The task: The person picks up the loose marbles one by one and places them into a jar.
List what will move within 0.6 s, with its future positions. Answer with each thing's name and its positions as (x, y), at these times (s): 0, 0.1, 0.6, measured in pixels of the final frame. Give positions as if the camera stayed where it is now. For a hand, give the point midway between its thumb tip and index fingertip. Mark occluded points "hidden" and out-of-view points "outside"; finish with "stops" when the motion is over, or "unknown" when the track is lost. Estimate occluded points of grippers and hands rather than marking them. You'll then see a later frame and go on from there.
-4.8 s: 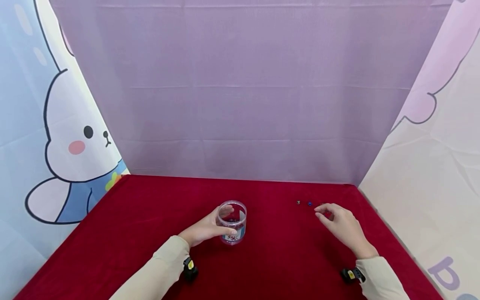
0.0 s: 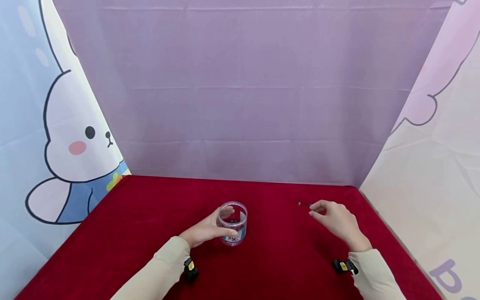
small glass marble: (312, 210) (310, 208) (296, 206)
right hand: (309, 212) (307, 211) (293, 209)

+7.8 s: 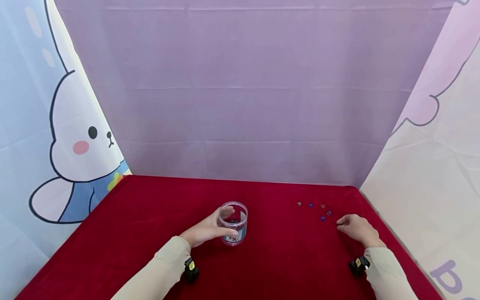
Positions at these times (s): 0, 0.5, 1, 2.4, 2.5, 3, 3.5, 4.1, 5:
amber-green glass marble: (340, 223) (339, 222) (333, 217) (309, 205) (306, 205) (291, 200) (274, 200) (249, 206) (239, 211)
right hand: (338, 226) (337, 224) (331, 218) (306, 208) (303, 207) (288, 203) (270, 203) (245, 208) (236, 212)

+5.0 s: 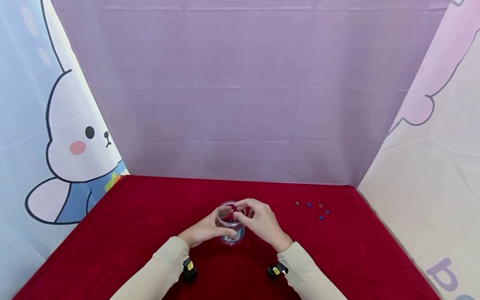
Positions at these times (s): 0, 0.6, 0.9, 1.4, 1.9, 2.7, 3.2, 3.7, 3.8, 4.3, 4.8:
right hand: (233, 211) (236, 212) (243, 211) (259, 207) (276, 206) (300, 205) (311, 206) (317, 211) (318, 213) (318, 217) (318, 218)

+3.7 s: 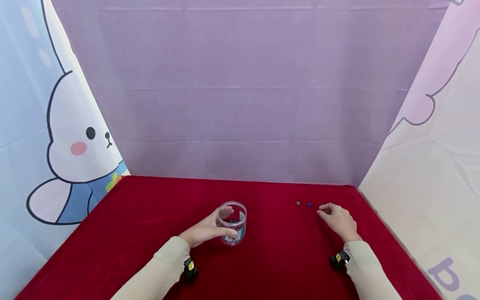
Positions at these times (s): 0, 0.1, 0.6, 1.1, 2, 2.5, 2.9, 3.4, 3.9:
blue glass marble: (322, 217) (322, 217) (322, 217) (321, 216) (318, 212) (312, 208) (303, 204) (293, 201) (275, 200)
right hand: (318, 211) (319, 213) (319, 217) (319, 217) (315, 214) (309, 210) (301, 205) (290, 203) (273, 202)

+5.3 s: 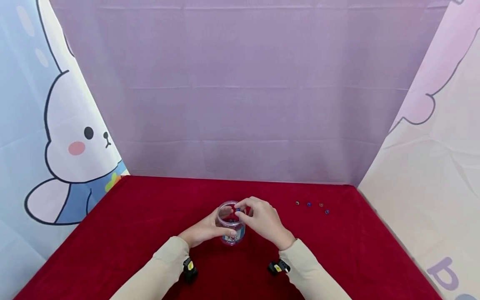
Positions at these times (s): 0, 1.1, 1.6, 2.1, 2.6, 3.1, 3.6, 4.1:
right hand: (234, 212) (243, 210) (259, 206) (276, 204) (287, 204) (293, 204) stops

